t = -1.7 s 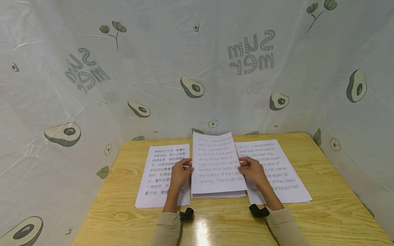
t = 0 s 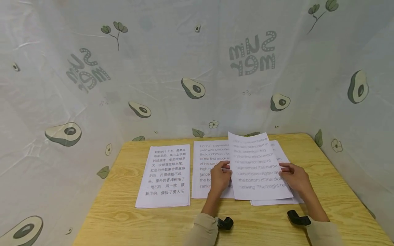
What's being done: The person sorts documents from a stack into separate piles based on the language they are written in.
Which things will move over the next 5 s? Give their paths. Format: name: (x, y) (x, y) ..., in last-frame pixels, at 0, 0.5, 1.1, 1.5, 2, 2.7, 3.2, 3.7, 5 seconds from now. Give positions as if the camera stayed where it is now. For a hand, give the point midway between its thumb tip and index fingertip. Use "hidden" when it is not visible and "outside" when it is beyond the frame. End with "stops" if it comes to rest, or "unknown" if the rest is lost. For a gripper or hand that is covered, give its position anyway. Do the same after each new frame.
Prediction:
white sheet with English text: (257, 167) (272, 169) stops
left hand: (234, 167) (247, 167) (249, 169) (250, 169) (242, 165) (209, 164) (196, 162) (196, 163) (198, 167)
right hand: (284, 168) (298, 169) (301, 171) (301, 172) (297, 168) (263, 163) (247, 165) (244, 166) (240, 167)

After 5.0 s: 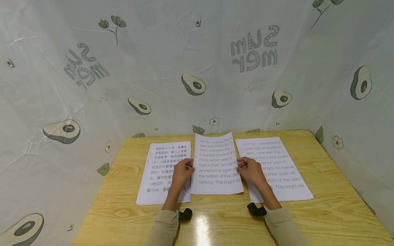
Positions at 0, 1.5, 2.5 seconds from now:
white sheet with English text: (216, 163) (238, 161) (270, 166)
left hand: (198, 164) (217, 163) (247, 168)
right hand: (240, 164) (264, 162) (297, 167)

